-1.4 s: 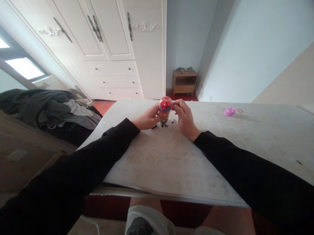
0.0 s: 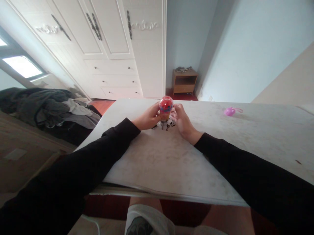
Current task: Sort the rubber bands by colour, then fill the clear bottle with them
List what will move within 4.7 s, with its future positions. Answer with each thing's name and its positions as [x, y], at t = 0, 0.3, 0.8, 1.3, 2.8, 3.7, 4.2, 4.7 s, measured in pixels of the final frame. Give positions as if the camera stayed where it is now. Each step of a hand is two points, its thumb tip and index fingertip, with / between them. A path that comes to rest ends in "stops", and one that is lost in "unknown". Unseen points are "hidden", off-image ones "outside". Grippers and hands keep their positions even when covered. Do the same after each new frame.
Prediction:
clear plastic bottle of coloured rubber bands: [166, 108] [164, 108] [162, 107] [155, 98] [146, 95] [152, 96] [143, 91] [149, 94]
left hand: [169, 113]/[169, 109] [168, 116]/[167, 111] [167, 118]/[166, 112] [163, 108]/[160, 104] [149, 90]/[149, 94] [153, 93]/[155, 96] [146, 87]/[147, 90] [152, 92]/[154, 95]

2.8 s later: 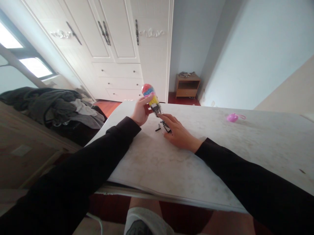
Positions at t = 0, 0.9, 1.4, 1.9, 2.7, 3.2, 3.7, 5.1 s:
clear plastic bottle of coloured rubber bands: [152, 99] [158, 101] [150, 96] [155, 98] [148, 94] [160, 102] [156, 98] [150, 95]
left hand: [155, 95]/[155, 98] [160, 97]/[160, 100] [153, 92]/[153, 95] [158, 96]/[160, 99] [151, 89]/[153, 93] [164, 100]/[165, 103] [159, 95]/[161, 98] [150, 90]/[156, 93]
right hand: [166, 133]/[155, 114] [164, 133]/[159, 111] [166, 131]/[159, 113] [167, 129]/[160, 106] [167, 129]/[160, 113] [166, 130]/[161, 105] [166, 130]/[162, 105] [167, 130]/[160, 109]

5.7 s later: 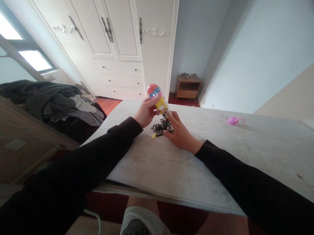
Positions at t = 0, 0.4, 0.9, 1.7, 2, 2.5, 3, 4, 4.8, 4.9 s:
clear plastic bottle of coloured rubber bands: [158, 99] [156, 96] [157, 98] [164, 104] [158, 98] [157, 97] [160, 100] [155, 97] [151, 95] [152, 95]
left hand: [162, 94]/[162, 100] [157, 90]/[160, 96] [161, 94]/[161, 99] [167, 99]/[166, 105] [163, 94]/[162, 100] [161, 93]/[164, 99] [165, 96]/[166, 102] [158, 92]/[161, 97] [153, 88]/[157, 94] [155, 90]/[158, 95]
right hand: [167, 131]/[161, 108] [168, 129]/[162, 107] [167, 131]/[160, 110] [168, 129]/[165, 106] [167, 131]/[161, 110] [169, 130]/[163, 107] [167, 130]/[162, 109] [169, 129]/[163, 107] [169, 128]/[165, 116] [170, 128]/[164, 113]

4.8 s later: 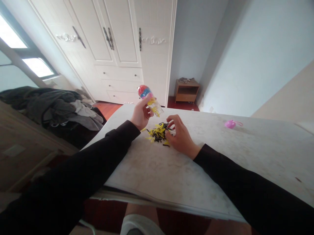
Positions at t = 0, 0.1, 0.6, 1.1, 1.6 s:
clear plastic bottle of coloured rubber bands: [149, 100] [151, 101] [158, 103] [162, 107] [163, 107]
left hand: [151, 94]/[155, 99] [153, 95]/[157, 100] [162, 101]/[165, 106] [167, 107]/[167, 111] [168, 108]/[168, 112]
right hand: [168, 132]/[164, 121] [168, 132]/[162, 118] [166, 134]/[161, 113] [168, 133]/[163, 110] [168, 133]/[164, 109]

